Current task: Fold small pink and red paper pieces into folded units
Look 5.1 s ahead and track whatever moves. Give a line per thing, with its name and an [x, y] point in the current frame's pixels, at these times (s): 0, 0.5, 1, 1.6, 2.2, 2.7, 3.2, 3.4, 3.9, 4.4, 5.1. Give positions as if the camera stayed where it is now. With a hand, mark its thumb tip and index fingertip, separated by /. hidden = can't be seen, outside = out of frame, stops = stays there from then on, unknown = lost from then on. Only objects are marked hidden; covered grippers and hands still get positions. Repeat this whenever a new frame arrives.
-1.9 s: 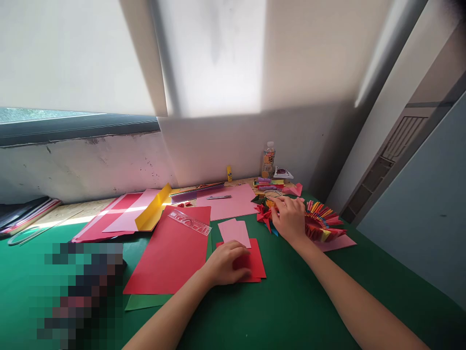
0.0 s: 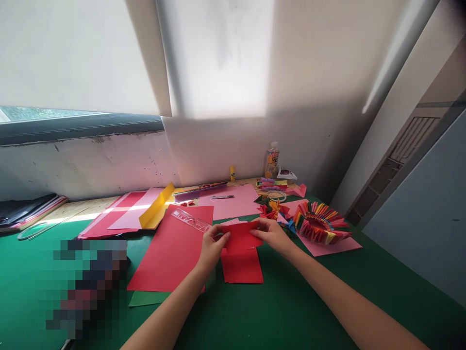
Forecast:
small red paper sheet: [242, 237] [241, 240] [242, 240] [237, 240] [237, 240] [237, 239] [238, 239] [239, 242] [240, 242] [247, 242] [250, 248]
left hand: [231, 232]/[230, 230] [226, 236]/[231, 235] [246, 245]/[240, 240] [243, 242]/[241, 241] [244, 243]/[239, 240] [243, 241]/[239, 239] [242, 240]/[240, 238] [240, 239]/[242, 235] [240, 239]/[236, 235] [245, 243]/[238, 229] [248, 247]/[239, 228]
right hand: [249, 230]/[248, 228] [257, 231]/[248, 230] [254, 237]/[241, 235] [244, 238]/[240, 227] [243, 239]/[241, 228] [244, 237]/[241, 228] [246, 235]/[243, 229] [247, 232]/[246, 226] [248, 229]/[248, 223] [241, 243]/[241, 229] [251, 230]/[247, 224]

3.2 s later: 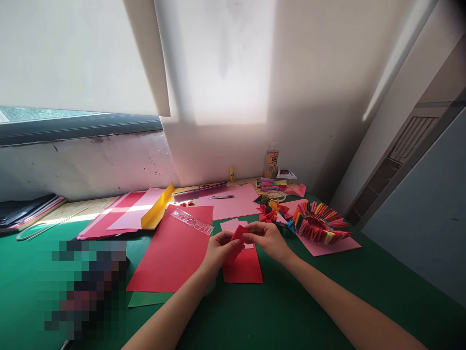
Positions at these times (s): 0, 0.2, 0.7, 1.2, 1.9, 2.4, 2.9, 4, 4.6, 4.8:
small red paper sheet: [237, 239] [238, 242] [240, 242] [246, 242] [250, 248] [257, 234] [256, 242] [242, 239] [245, 248] [246, 248]
left hand: [241, 240]/[239, 238] [239, 239]/[241, 235] [240, 240]/[235, 235] [244, 243]/[237, 229] [247, 247]/[238, 228] [246, 245]/[238, 233] [248, 247]/[245, 243] [238, 237]/[236, 237] stops
right hand: [245, 235]/[242, 229] [247, 232]/[245, 226] [247, 229]/[247, 223] [240, 243]/[240, 229] [250, 230]/[247, 224] [258, 218]/[260, 217] [250, 231]/[253, 233] [246, 239]/[243, 235] [248, 238]/[244, 240] [249, 238]/[244, 241]

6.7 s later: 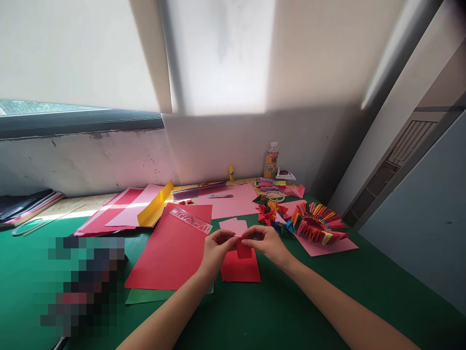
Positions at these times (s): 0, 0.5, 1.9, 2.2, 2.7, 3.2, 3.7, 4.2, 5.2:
small red paper sheet: [244, 248] [242, 249] [243, 250] [244, 248] [243, 244] [245, 237] [242, 233] [243, 242] [245, 235]
right hand: [242, 242]/[242, 237] [241, 240]/[242, 238] [241, 240]/[241, 241] [244, 235]/[249, 243] [245, 232]/[248, 241] [249, 227]/[247, 233] [248, 229]/[245, 227] [245, 233]/[243, 233] [242, 238]/[242, 231]

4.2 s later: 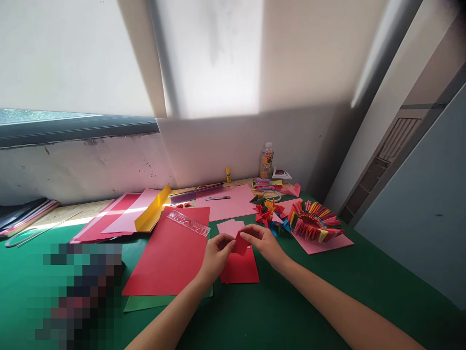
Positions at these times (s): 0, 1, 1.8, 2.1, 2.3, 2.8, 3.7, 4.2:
left hand: [237, 240]/[237, 243] [239, 243]/[237, 243] [234, 239]/[237, 238] [235, 237]/[235, 238] [226, 230]/[235, 236] [240, 246]/[236, 240] [242, 248]/[236, 243] [243, 248]/[235, 244]

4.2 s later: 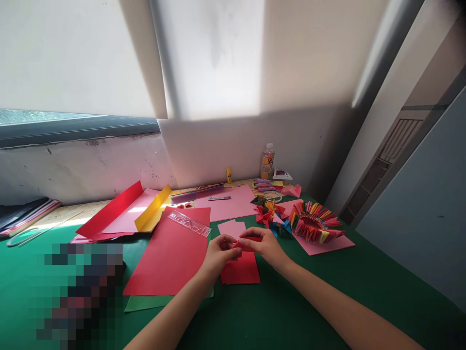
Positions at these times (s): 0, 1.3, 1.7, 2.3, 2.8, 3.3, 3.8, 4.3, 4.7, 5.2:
small red paper sheet: [243, 246] [244, 253] [244, 252] [246, 248] [247, 245] [242, 245] [238, 250] [234, 251] stops
left hand: [244, 249]/[236, 245] [243, 244]/[244, 251] [242, 244]/[242, 253] [242, 243]/[241, 253] [241, 245]/[243, 256] [237, 241]/[240, 246] [236, 241]/[239, 247] [235, 239]/[237, 243] stops
right hand: [241, 240]/[240, 238] [242, 242]/[239, 237] [242, 241]/[239, 235] [245, 237]/[243, 232] [245, 235]/[245, 230] [243, 237]/[242, 235] [241, 240]/[239, 241] [244, 244]/[237, 245] [243, 248]/[236, 249] [243, 250]/[235, 249]

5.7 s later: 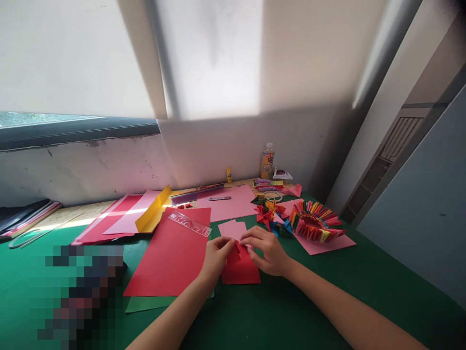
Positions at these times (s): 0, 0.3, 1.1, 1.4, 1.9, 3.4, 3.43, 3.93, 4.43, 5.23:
small red paper sheet: [237, 251] [240, 253] [240, 253] [240, 253] [238, 250] [236, 248] [237, 248] [238, 248] [236, 249] [234, 242]
left hand: [236, 238]/[237, 243] [240, 241]/[243, 246] [238, 243]/[240, 246] [237, 241]/[239, 245] [234, 238]/[236, 242] [231, 236]/[233, 241] [231, 236]/[233, 242] [232, 237]/[233, 243] [232, 236]/[233, 241] [229, 234]/[230, 234]
right hand: [249, 248]/[239, 246] [240, 242]/[243, 248] [239, 241]/[244, 249] [239, 242]/[243, 248] [241, 239]/[247, 248] unknown

